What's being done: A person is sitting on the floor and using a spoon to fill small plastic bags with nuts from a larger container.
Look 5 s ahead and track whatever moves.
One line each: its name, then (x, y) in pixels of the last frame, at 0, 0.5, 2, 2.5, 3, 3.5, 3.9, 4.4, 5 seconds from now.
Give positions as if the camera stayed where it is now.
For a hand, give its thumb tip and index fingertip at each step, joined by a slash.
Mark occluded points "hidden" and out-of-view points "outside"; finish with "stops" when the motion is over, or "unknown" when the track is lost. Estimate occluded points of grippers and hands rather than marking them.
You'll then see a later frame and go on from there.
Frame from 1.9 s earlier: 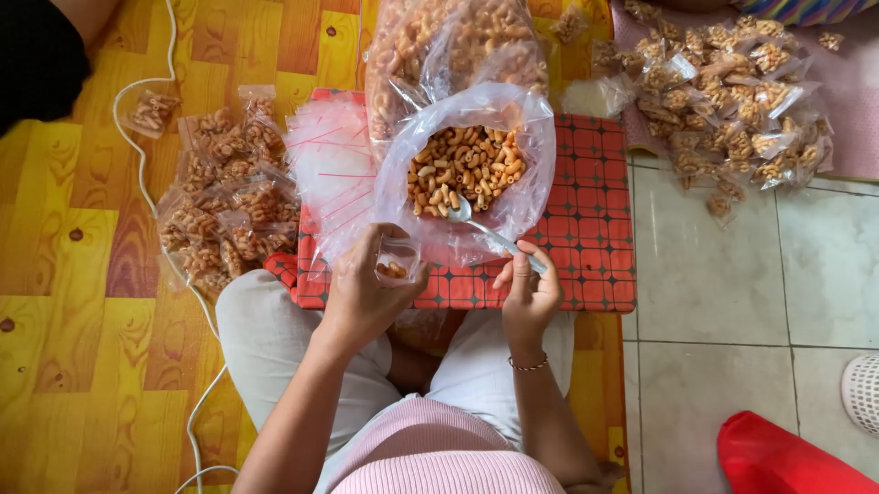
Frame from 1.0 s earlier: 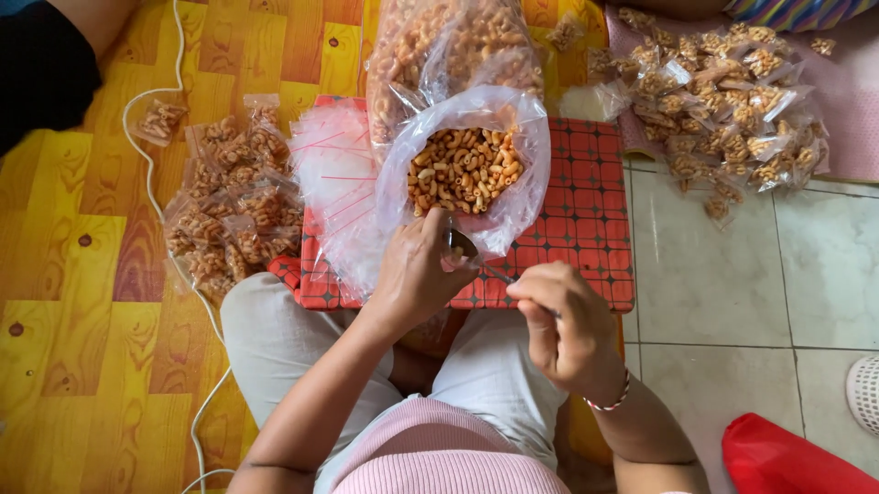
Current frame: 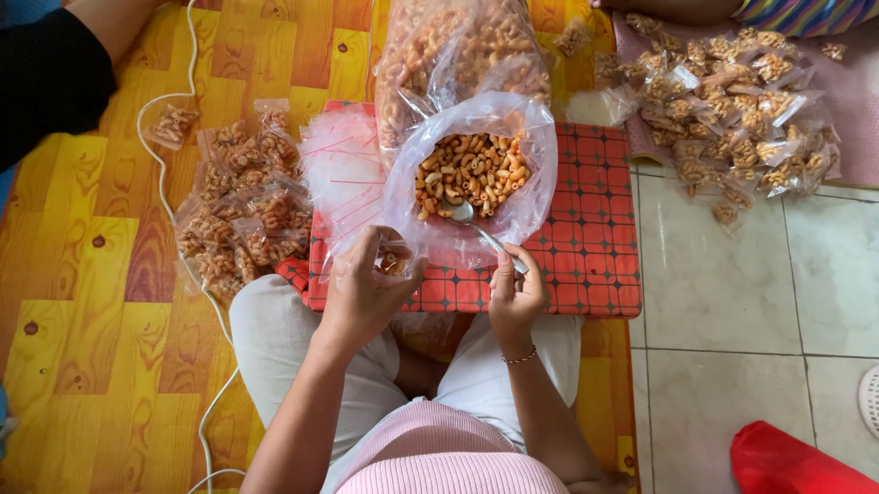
metal spoon: (489, 239) (487, 239) (505, 251) (489, 234) (559, 254) (512, 284) (559, 268) (499, 240) (498, 235)
small clear zip bag: (394, 261) (399, 262) (398, 258) (395, 262) (450, 243) (472, 253) (439, 247) (400, 253) (405, 254)
left hand: (422, 261)/(401, 247) (431, 261)/(408, 251) (430, 261)/(406, 238) (424, 264)/(400, 238) (464, 259)/(437, 242) (483, 268)/(468, 232) (461, 256)/(438, 218) (431, 250)/(409, 233) (434, 251)/(410, 236)
right hand: (504, 252)/(504, 245) (506, 256)/(503, 247) (517, 256)/(521, 253) (509, 250)/(507, 241) (618, 271)/(606, 257) (539, 309)/(537, 297) (596, 298)/(599, 283) (510, 252)/(506, 246) (534, 246)/(529, 239)

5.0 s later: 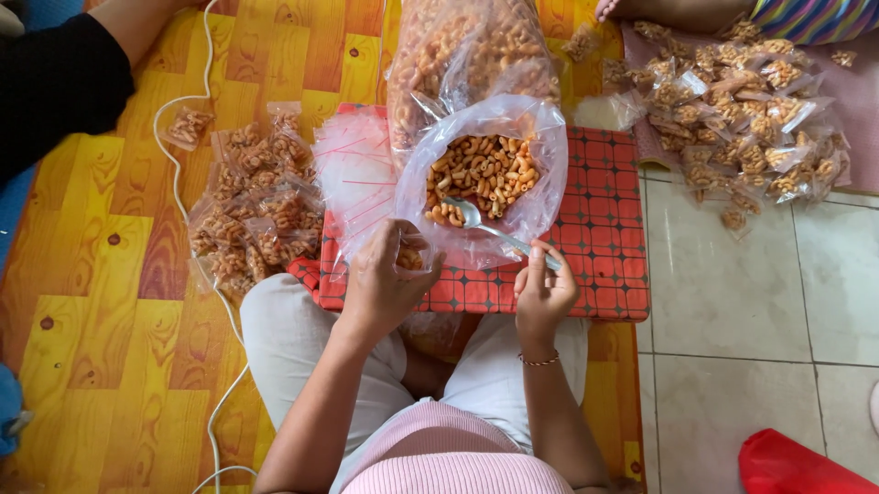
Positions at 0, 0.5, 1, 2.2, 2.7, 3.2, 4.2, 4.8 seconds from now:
metal spoon: (503, 237) (555, 259) (555, 256) (565, 246) (521, 294) (512, 239) (483, 231) (482, 230)
small clear zip bag: (411, 255) (459, 255) (433, 259) (459, 245) (481, 242) (449, 241) (392, 241) (394, 242)
left hand: (439, 252)/(416, 238) (478, 268)/(448, 242) (459, 269)/(436, 240) (481, 259)/(453, 239) (495, 255)/(476, 227) (482, 246)/(459, 214) (423, 236)/(395, 219) (425, 240)/(400, 222)
right hand: (539, 249)/(534, 242) (617, 264)/(605, 257) (602, 280)/(595, 268) (633, 258)/(626, 246) (540, 336)/(540, 324) (530, 250)/(531, 243) (499, 245)/(500, 238) (495, 240)/(492, 233)

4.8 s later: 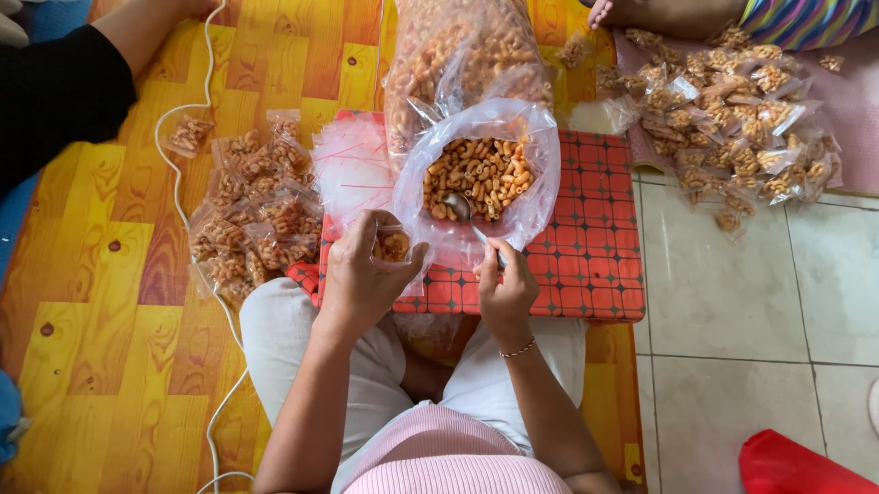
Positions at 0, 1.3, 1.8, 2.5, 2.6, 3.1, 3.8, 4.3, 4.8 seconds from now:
metal spoon: (479, 235) (600, 244) (550, 239) (493, 233) stops
small clear zip bag: (391, 247) (485, 207) (501, 220) (501, 255) (502, 254) (505, 247) (510, 247) (449, 323) hidden
left hand: (422, 245)/(397, 226) (513, 219)/(486, 199) (497, 256)/(499, 183) (501, 223)/(505, 218) (508, 224)/(511, 222) (499, 226)/(500, 223) (522, 231)/(522, 231) (435, 310)/(445, 296) (266, 200)/(232, 179)
right hand: (492, 244)/(489, 238) (644, 272)/(646, 264) (523, 254)/(548, 214) (524, 227)/(520, 230) (525, 227)/(519, 228) (532, 223)/(525, 221) (520, 235)/(519, 243) (477, 306)/(481, 301) (505, 298)/(506, 295)

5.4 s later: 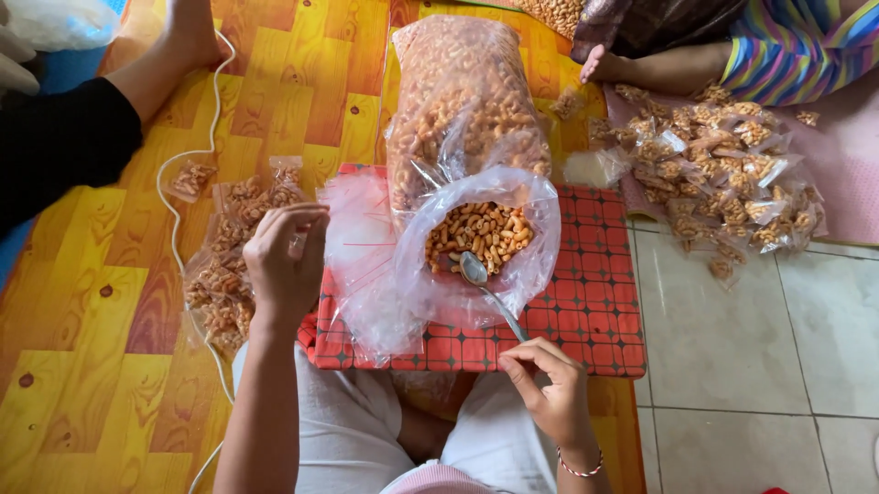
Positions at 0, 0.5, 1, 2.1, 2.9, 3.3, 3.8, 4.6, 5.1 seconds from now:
metal spoon: (499, 303) (499, 303) (499, 303) (499, 303) (483, 284) (498, 251) (482, 275) (496, 309) (497, 304)
small clear zip bag: (331, 220) (435, 359) (482, 350) (466, 365) (408, 345) (403, 346) (404, 347) (382, 348) (384, 349)
left hand: (324, 221)/(322, 215) (452, 387)/(421, 391) (499, 368)/(475, 369) (469, 383)/(474, 335) (435, 377)/(428, 323) (425, 375)/(414, 320) (421, 368)/(408, 315) (409, 360)/(389, 326) (402, 368)/(389, 325)
right hand: (501, 363)/(502, 361) (480, 386)/(485, 364) (500, 351)/(485, 339) (482, 380)/(462, 352) (475, 312)/(487, 283) (480, 291)/(485, 266) (482, 311)/(479, 288) (503, 340)/(506, 320) (518, 327)/(513, 309)

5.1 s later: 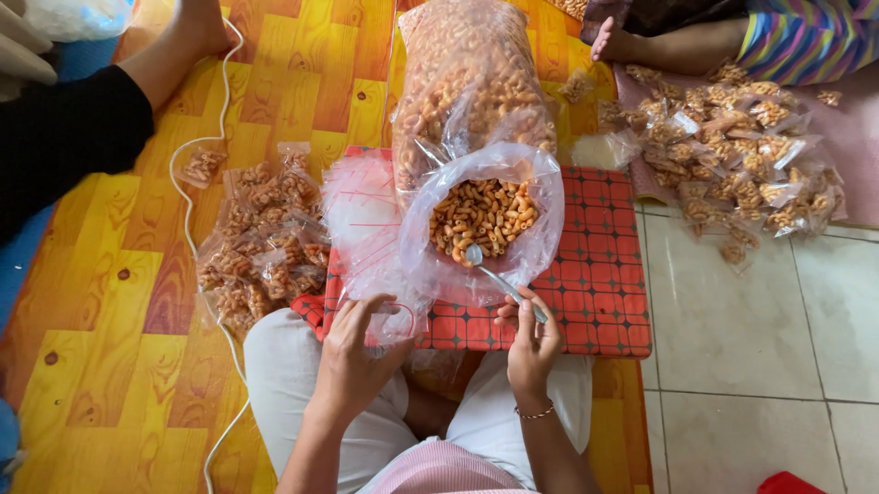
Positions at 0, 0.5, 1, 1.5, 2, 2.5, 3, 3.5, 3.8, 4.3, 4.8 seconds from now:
metal spoon: (503, 283) (518, 296) (513, 291) (604, 279) (565, 244) (588, 269) (485, 213) (491, 227) (504, 249) (526, 276) (538, 274)
small clear zip bag: (390, 324) (370, 322) (323, 322) (499, 267) (507, 261) (491, 253) (465, 267) (462, 274) (454, 285) (417, 280) (454, 273)
left hand: (408, 344)/(394, 300) (393, 336)/(373, 302) (361, 330)/(332, 299) (508, 290)/(497, 241) (513, 278)/(510, 238) (505, 270)/(493, 229) (486, 282)/(467, 239) (478, 289)/(465, 247) (476, 296)/(460, 251) (447, 294)/(411, 235) (474, 285)/(454, 239)
right hand: (524, 305)/(519, 288) (537, 323)/(535, 304) (534, 313)/(528, 297) (671, 292)/(641, 281) (598, 229)/(572, 243) (622, 304)/(607, 291) (474, 240)/(479, 200) (496, 273)/(492, 241) (512, 286)/(510, 261) (544, 292)/(539, 278) (574, 281)/(560, 274)

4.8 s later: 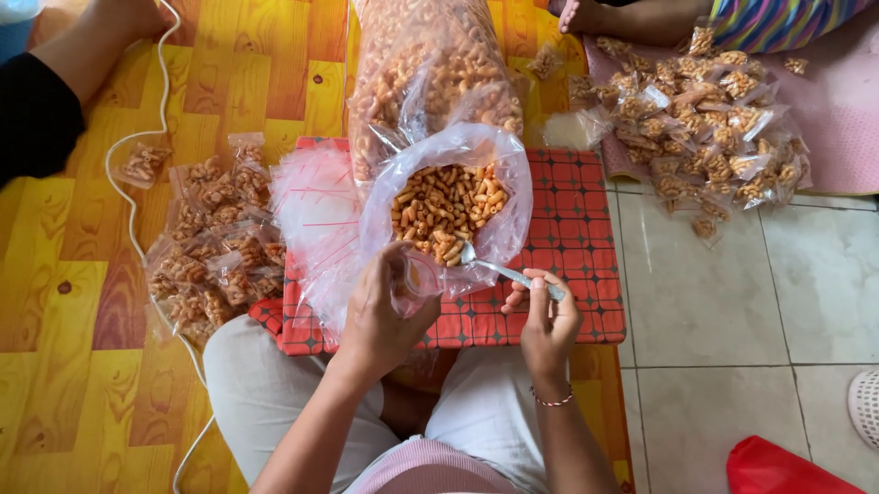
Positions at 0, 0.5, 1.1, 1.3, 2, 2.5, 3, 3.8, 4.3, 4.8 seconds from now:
metal spoon: (504, 272) (498, 269) (538, 275) (521, 287) (496, 270) (497, 272) (508, 267) (540, 269) (502, 268) (513, 292)
small clear zip bag: (412, 281) (396, 279) (436, 280) (450, 282) (398, 298) (394, 300) (408, 298) (428, 292) (454, 283) (447, 269)
left hand: (435, 292)/(409, 245) (419, 291)/(392, 247) (450, 297)/(436, 253) (459, 298)/(453, 249) (419, 303)/(403, 276) (413, 306)/(397, 283) (423, 309)/(406, 278) (447, 306)/(424, 272) (469, 296)/(453, 255) (466, 275)/(449, 252)
right hand: (541, 278)/(527, 271) (538, 272)/(521, 267) (595, 270)/(573, 269) (558, 281)/(535, 283) (516, 298)/(505, 283) (531, 286)/(516, 276) (543, 281)/(529, 271) (598, 258)/(575, 259) (528, 245)/(509, 257) (550, 313)/(528, 303)

